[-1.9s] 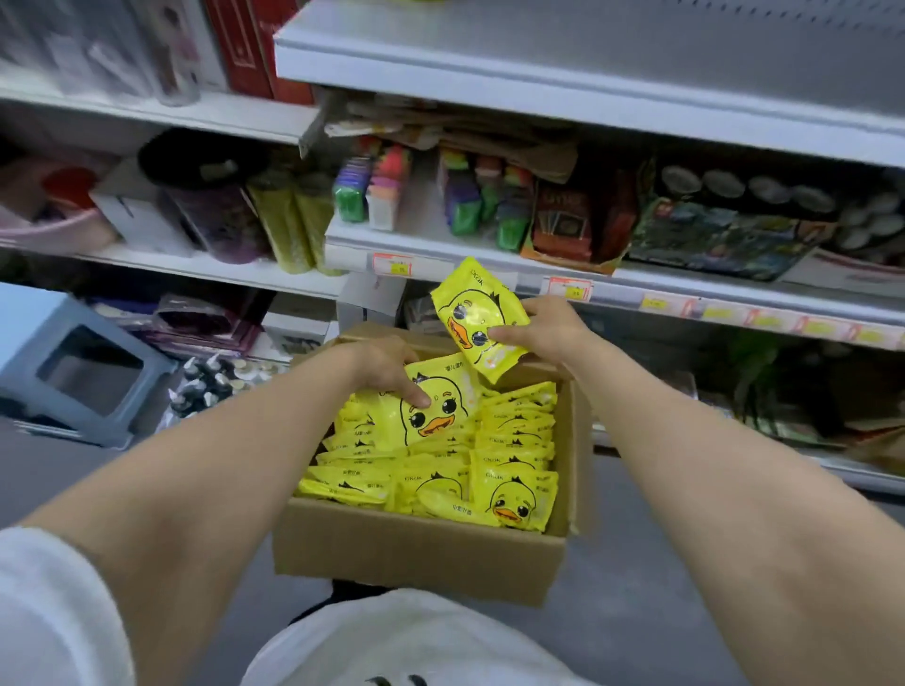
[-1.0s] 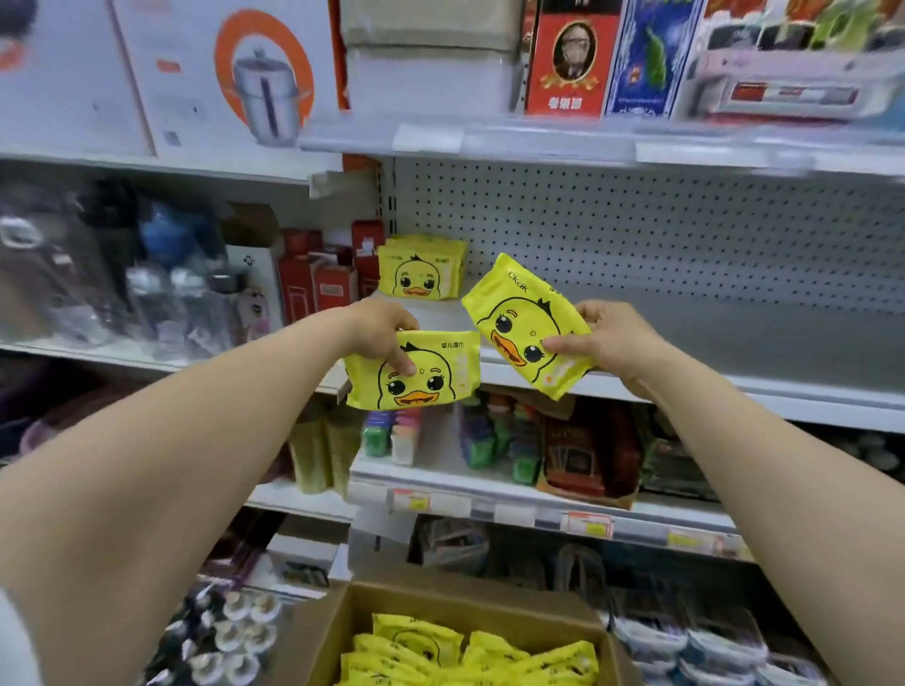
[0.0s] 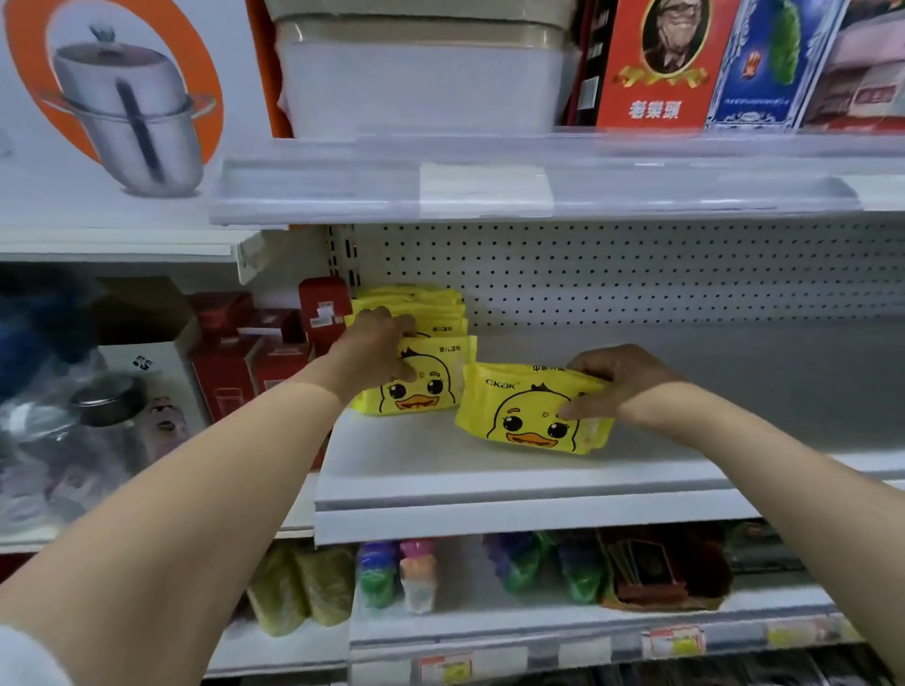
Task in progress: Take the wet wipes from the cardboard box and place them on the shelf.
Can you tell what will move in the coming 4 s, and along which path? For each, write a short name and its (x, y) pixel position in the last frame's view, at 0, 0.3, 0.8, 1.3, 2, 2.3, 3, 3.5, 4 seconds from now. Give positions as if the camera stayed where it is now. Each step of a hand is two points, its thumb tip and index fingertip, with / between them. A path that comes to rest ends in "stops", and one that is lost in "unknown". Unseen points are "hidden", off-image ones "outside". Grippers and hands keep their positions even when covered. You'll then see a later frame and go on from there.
yellow duck wet wipes pack: (534, 409) (484, 407) (412, 377) (418, 371) (416, 386) stops
left hand: (414, 377)/(412, 330) (405, 363)/(403, 319) (400, 389)/(402, 326) (420, 388)/(400, 317) outside/(531, 592) outside outside outside outside
right hand: (558, 414)/(561, 393) (509, 409)/(507, 387) (421, 376)/(423, 343) (498, 373)/(490, 321) (645, 663)/(604, 568) outside outside outside outside

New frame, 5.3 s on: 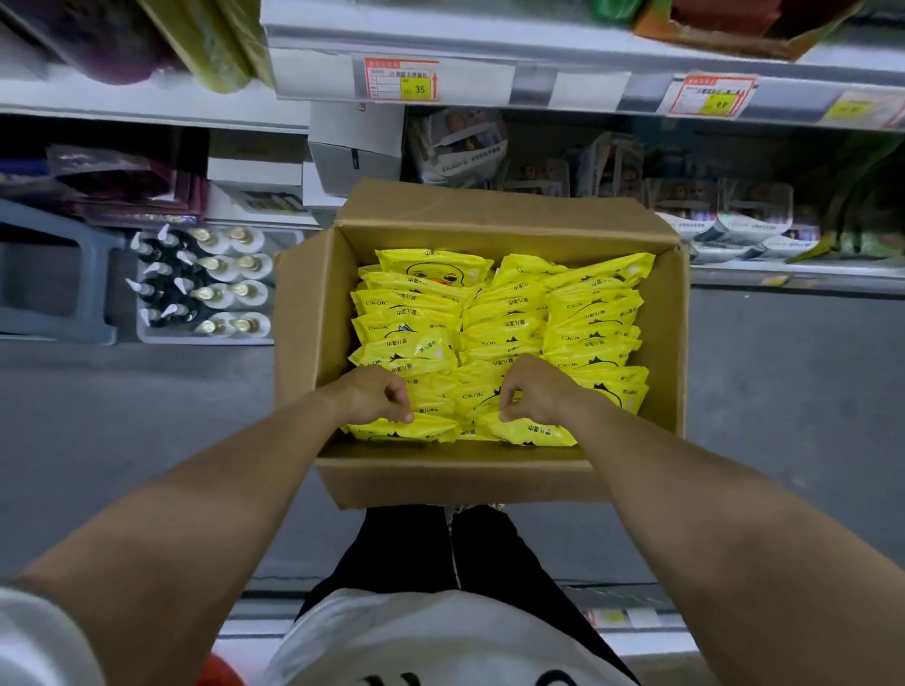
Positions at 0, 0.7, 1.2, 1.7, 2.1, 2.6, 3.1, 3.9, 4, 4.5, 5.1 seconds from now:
yellow duck wet wipes pack: (403, 426) (406, 387) (418, 361) (438, 315) (396, 173) hidden hidden hidden hidden hidden hidden
yellow duck wet wipes pack: (526, 430) (503, 377) (526, 324) (580, 292) (717, 176) outside hidden hidden hidden hidden hidden
left hand: (414, 419)/(407, 414) (413, 393)/(393, 349) (428, 380)/(389, 347) (444, 329)/(437, 305) (421, 192)/(372, 172) unknown
right hand: (498, 420)/(501, 414) (486, 379)/(515, 342) (512, 328)/(524, 307) (573, 341)/(569, 291) (732, 243)/(713, 171) outside unknown

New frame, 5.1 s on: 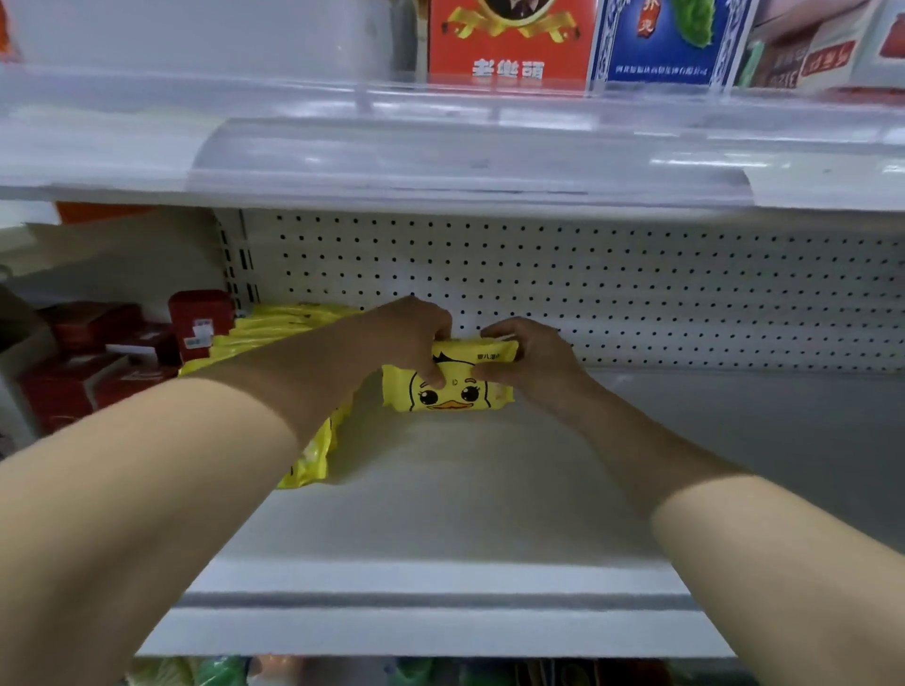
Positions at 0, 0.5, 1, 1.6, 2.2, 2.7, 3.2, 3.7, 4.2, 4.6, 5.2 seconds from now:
yellow duck wet wipes pack: (450, 375) (435, 360) (435, 350) (444, 341) (422, 325) stops
left hand: (446, 387)/(445, 343) (424, 361)/(414, 318) (412, 348)/(403, 293) (411, 374)/(400, 310) outside/(398, 612) outside outside outside outside outside outside
right hand: (471, 374)/(482, 337) (450, 349)/(466, 327) (444, 338)/(460, 317) (436, 380)/(454, 327) outside/(525, 625) outside outside outside outside outside outside

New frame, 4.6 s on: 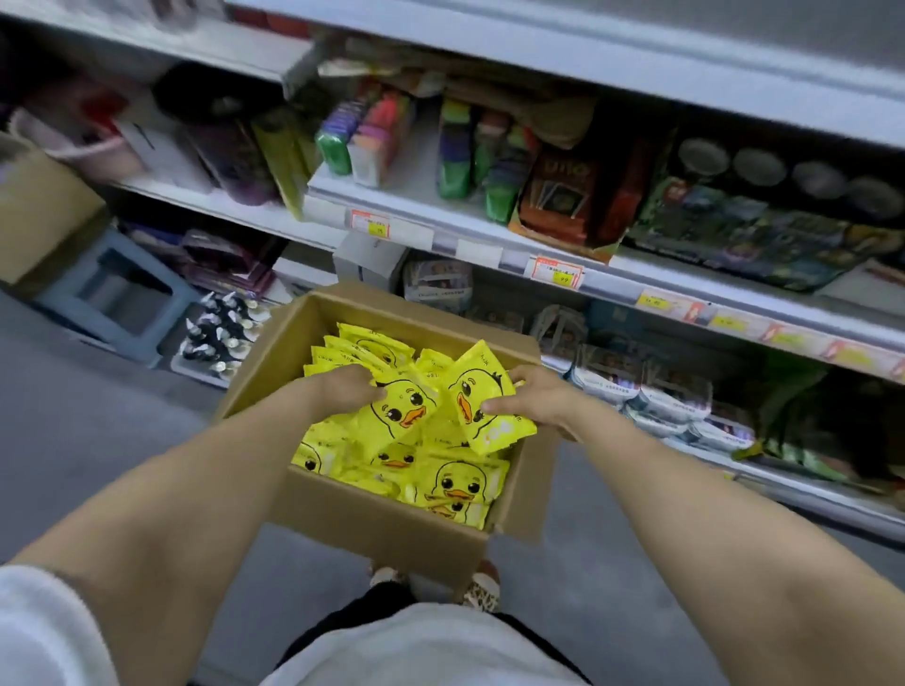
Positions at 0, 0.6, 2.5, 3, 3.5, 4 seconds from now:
yellow duck wet wipes pack: (390, 410) (411, 236) outside outside hidden hidden
yellow duck wet wipes pack: (485, 397) (546, 199) outside outside outside outside
left hand: (385, 385)/(368, 369) (418, 246)/(415, 231) outside outside outside outside
right hand: (475, 407)/(498, 388) (549, 230)/(558, 197) outside outside outside outside

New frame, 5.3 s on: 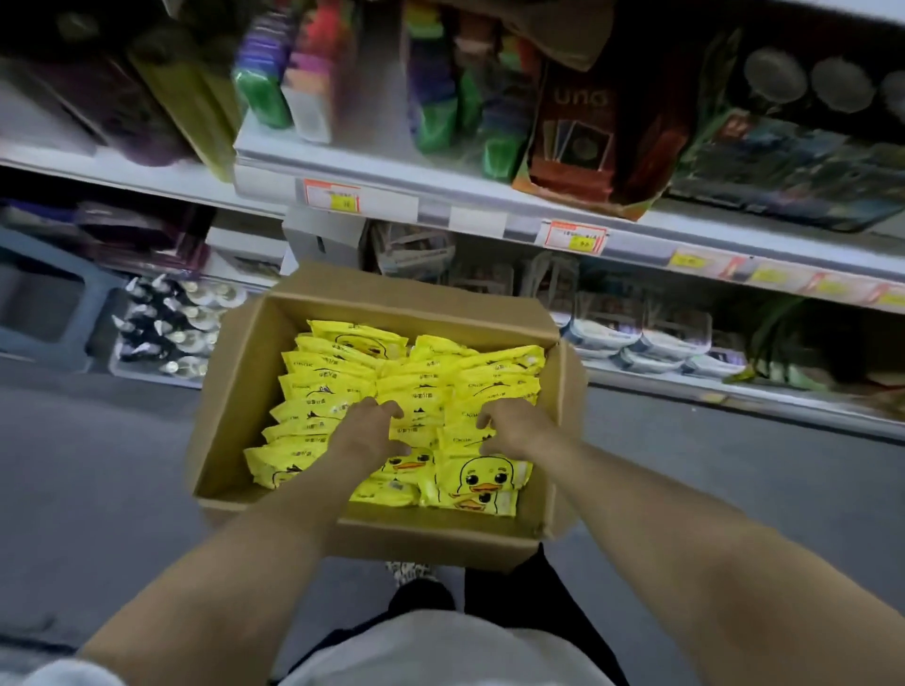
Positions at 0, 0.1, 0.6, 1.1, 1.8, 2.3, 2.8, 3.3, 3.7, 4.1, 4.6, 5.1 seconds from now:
yellow duck wet wipes pack: (409, 455) (409, 455) (409, 455) (404, 452) (402, 418) (382, 339) (400, 36) outside outside outside outside outside
yellow duck wet wipes pack: (484, 472) (484, 472) (484, 472) (479, 467) (496, 444) (543, 359) (714, 126) outside outside outside outside outside
left hand: (410, 450)/(399, 413) (409, 452)/(397, 418) (407, 451)/(399, 418) (408, 443)/(401, 432) (414, 405)/(377, 374) (393, 373)/(377, 308) (398, 84)/(404, 4) outside outside outside outside outside
right hand: (478, 450)/(480, 425) (478, 454)/(480, 431) (477, 467)/(478, 445) (479, 457)/(491, 453) (480, 447)/(505, 398) (534, 379)/(545, 336) (700, 154)/(728, 102) outside outside outside outside outside

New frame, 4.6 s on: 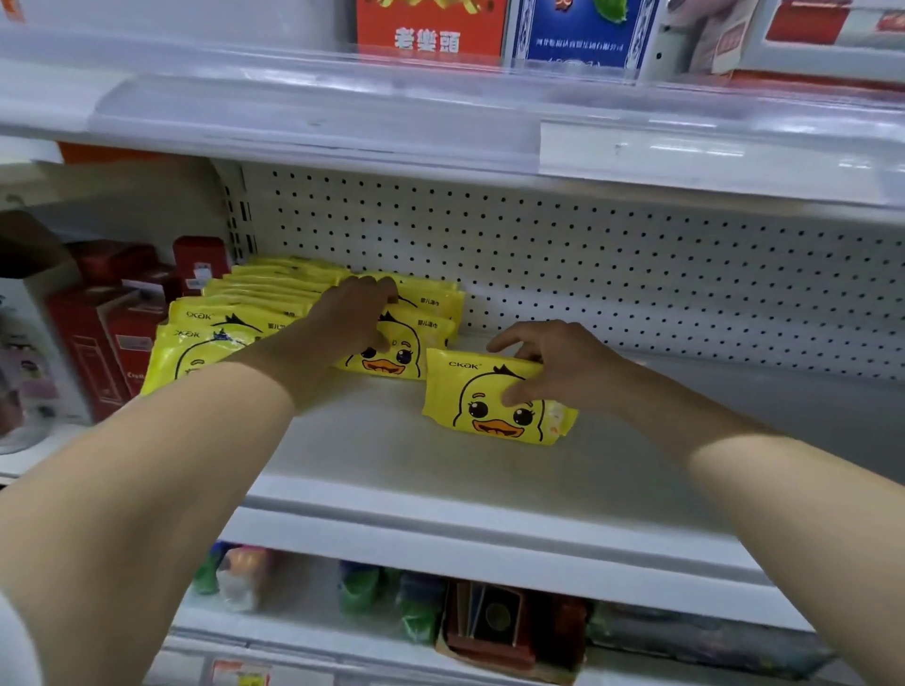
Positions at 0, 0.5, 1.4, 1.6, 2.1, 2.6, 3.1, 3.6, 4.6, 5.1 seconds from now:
yellow duck wet wipes pack: (392, 344) (378, 322) hidden hidden hidden hidden hidden hidden hidden hidden
yellow duck wet wipes pack: (496, 399) (423, 370) (379, 361) stops
left hand: (385, 350)/(391, 298) (372, 292)/(363, 257) (295, 399)/(305, 329) (275, 534)/(289, 427) outside outside outside outside outside outside
right hand: (503, 404)/(490, 353) (427, 378)/(418, 329) (404, 427)/(397, 347) (391, 548)/(387, 442) outside outside outside outside outside outside

